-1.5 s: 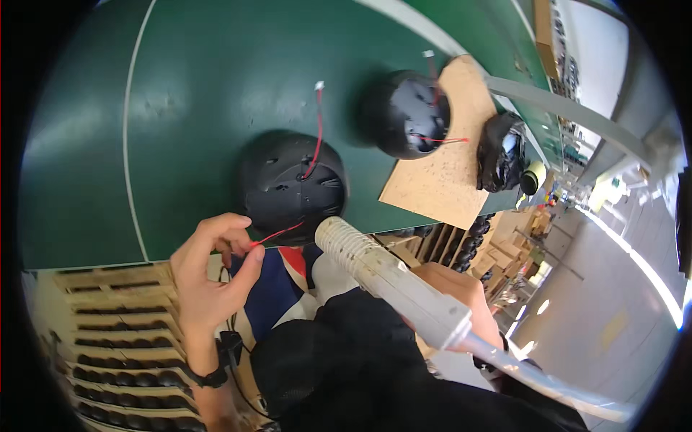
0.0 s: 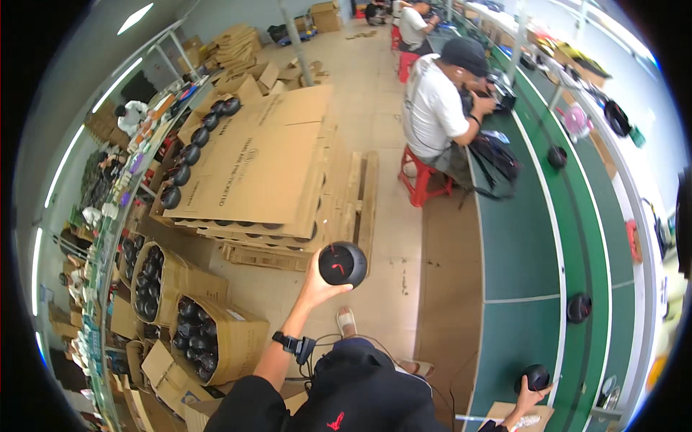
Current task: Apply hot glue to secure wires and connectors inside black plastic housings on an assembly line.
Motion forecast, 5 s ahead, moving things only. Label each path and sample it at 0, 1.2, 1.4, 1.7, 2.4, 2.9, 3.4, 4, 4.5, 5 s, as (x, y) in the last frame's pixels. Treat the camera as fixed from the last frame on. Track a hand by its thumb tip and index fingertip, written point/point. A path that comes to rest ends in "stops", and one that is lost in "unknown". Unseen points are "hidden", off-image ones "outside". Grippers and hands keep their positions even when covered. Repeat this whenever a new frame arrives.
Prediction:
round black housing with red wires: (342, 264) (202, 162) (228, 136) (229, 129) (233, 126) (233, 126) (233, 126) hidden hidden hidden
round black housing with red wires: (533, 380) (249, 187) (255, 184) (259, 186) (239, 177) (209, 145) (215, 136) hidden hidden hidden
round black housing with red wires: (580, 308) (580, 308) (580, 308) (580, 308) (580, 308) (580, 308) (580, 308) (580, 308) (580, 308) (576, 359)
left hand: (347, 289)/(321, 249) (202, 161)/(193, 153) (225, 134)/(210, 131) (227, 127)/(212, 126) (228, 195)/(239, 164) (219, 154)/(204, 149) (219, 143)/(206, 137) (278, 251)/(291, 247) (447, 291)/(450, 292) (566, 364)/(589, 343)
right hand: (525, 377)/(553, 379) (254, 212)/(260, 175) (254, 210)/(272, 176) (255, 208)/(281, 176) (239, 189)/(265, 178) (247, 211)/(255, 196) (246, 209)/(252, 196) (331, 283)/(334, 279) (431, 402)/(427, 397) outside

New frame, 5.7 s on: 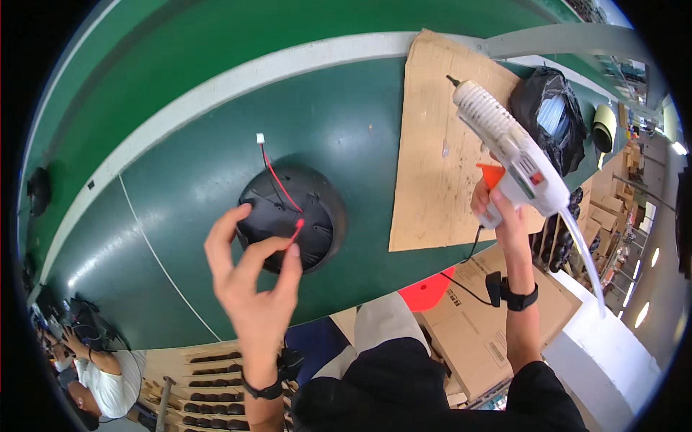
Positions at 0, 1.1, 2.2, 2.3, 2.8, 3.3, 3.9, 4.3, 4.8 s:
white hot glue gun: (510, 151) (359, 309) (364, 311) (383, 313) (362, 303) (361, 309) (345, 313) (352, 306) (361, 306)
round black housing with red wires: (291, 218) (281, 218) (281, 218) (281, 218) (281, 218) (283, 222) (341, 235) stops
left hand: (287, 250)/(280, 244) (288, 208)/(277, 223) (273, 221)/(264, 228) (274, 244)/(266, 245) (262, 295)/(262, 281) (253, 291)/(249, 277) (234, 233)/(234, 220) (249, 209)/(255, 202) (219, 239)/(227, 241)
right hand: (489, 193)/(484, 175) (402, 331)/(401, 304) (403, 334)/(405, 310) (413, 333)/(414, 309) (407, 330)/(408, 305) (410, 335)/(412, 313) (398, 330)/(392, 309) (400, 325)/(395, 303) (408, 326)/(403, 305)

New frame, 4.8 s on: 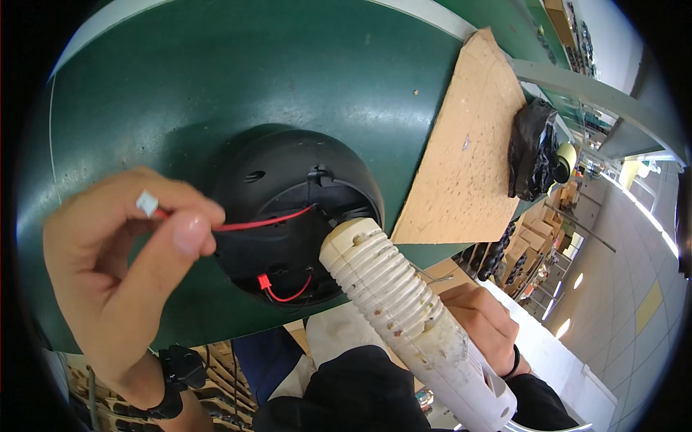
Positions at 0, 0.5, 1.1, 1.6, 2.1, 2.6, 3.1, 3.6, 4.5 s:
white hot glue gun: (416, 322) (432, 331) (494, 271) (488, 303) (406, 359) (282, 382) (273, 382) (297, 383) (319, 363)
round black housing with red wires: hidden hidden hidden hidden (125, 290) (165, 278) stops
left hand: (185, 201)/(193, 209) (202, 258)/(203, 207) (280, 269)/(262, 166) unknown
right hand: (429, 337)/(434, 314) (433, 351)/(434, 324) (481, 321)/(483, 285) (473, 352)/(460, 317) (425, 400)/(420, 376) (308, 399)/(289, 374) (294, 389)/(282, 372) (314, 393)/(302, 374) (326, 402)/(317, 383)

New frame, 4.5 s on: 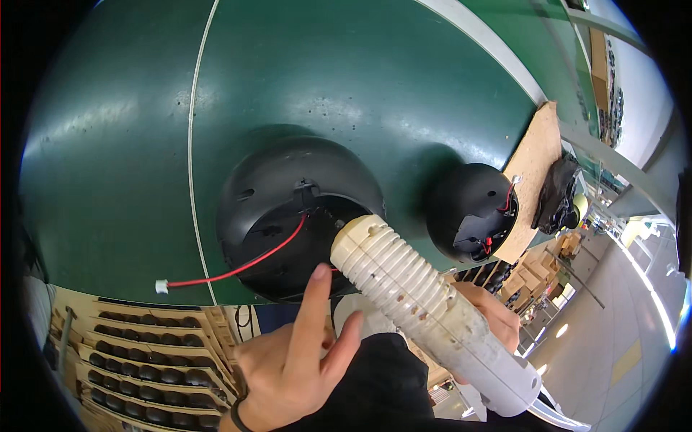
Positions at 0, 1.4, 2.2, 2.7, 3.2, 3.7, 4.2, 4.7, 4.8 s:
white hot glue gun: (435, 313) (408, 364) (426, 360) (434, 358) (533, 295) (520, 146) (531, 165) stops
round black housing with red wires: (471, 212) (471, 212) (471, 212) (471, 212) (471, 212) (471, 212) (450, 201) (283, 373) (224, 414)
round black housing with red wires: (302, 218) (302, 218) (302, 218) (302, 218) (307, 206) (212, 260) (207, 411) (243, 414) (248, 411)
left hand: (339, 318)/(323, 280) (286, 297)/(275, 282) (295, 338)/(280, 330) (288, 333)/(274, 319) (318, 270)/(221, 162) (253, 301)/(140, 263) (239, 404)/(198, 421) (253, 411)/(244, 417) (258, 410)/(249, 412)
right hand: (430, 350)/(434, 329) (440, 371)/(442, 349) (449, 368)/(454, 348) (447, 367)/(452, 347) (504, 323)/(504, 309) (510, 173)/(525, 149) (440, 215)/(486, 143) (300, 357)/(259, 380) (247, 407)/(190, 416)

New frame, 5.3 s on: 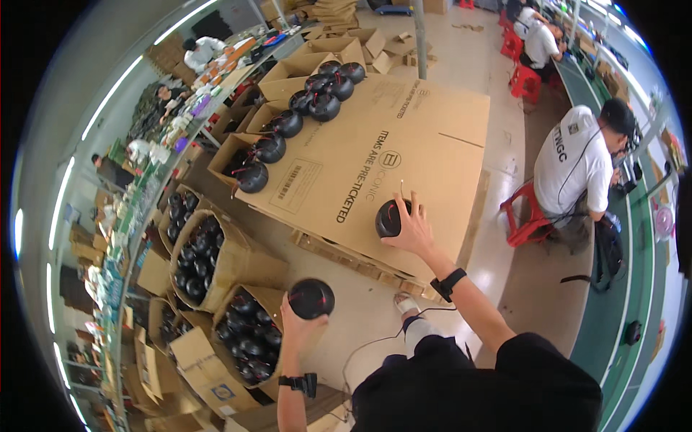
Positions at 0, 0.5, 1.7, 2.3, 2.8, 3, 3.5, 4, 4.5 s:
round black housing with red wires: (397, 219) (403, 224) (288, 162) hidden hidden hidden hidden hidden hidden
round black housing with red wires: (310, 299) (305, 146) (300, 132) hidden hidden hidden hidden hidden hidden
round black housing with red wires: (633, 332) (633, 332) (633, 332) (633, 332) (633, 332) (633, 332) (633, 332) (633, 332) (617, 366)
left hand: (325, 316)/(289, 290) (315, 154)/(292, 140) (269, 154)/(267, 133) (371, 258)/(374, 256) (386, 300)/(379, 300) (431, 327)/(424, 327) (547, 378)/(570, 358) (550, 374)/(561, 352) (617, 355)/(617, 344)
right hand: (390, 242)/(400, 196) (389, 251)/(418, 208) (298, 186)/(317, 174) (395, 379)/(388, 377) (375, 406)/(369, 403) (382, 403)/(379, 400) outside outside outside

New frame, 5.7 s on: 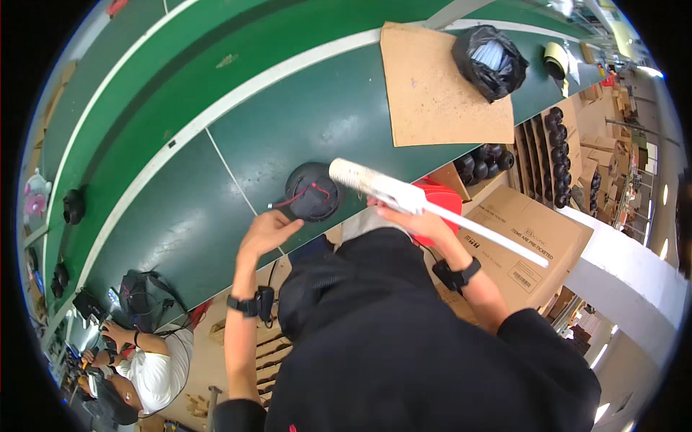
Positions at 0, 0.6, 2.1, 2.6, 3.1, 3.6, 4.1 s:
white hot glue gun: (378, 188) (341, 222) (341, 215) (363, 236) stops
left hand: (299, 220)/(289, 223) (301, 165)/(302, 158) (283, 180)/(282, 162) (289, 229)/(286, 218) (316, 200)/(318, 191) (316, 200)/(317, 192) (312, 219)/(313, 212)
right hand: (379, 214)/(373, 199) (362, 245)/(361, 230) (368, 247)/(366, 228) (384, 265)/(382, 246) (380, 265)/(378, 249) (374, 268)/(377, 253) (379, 267)/(383, 253)

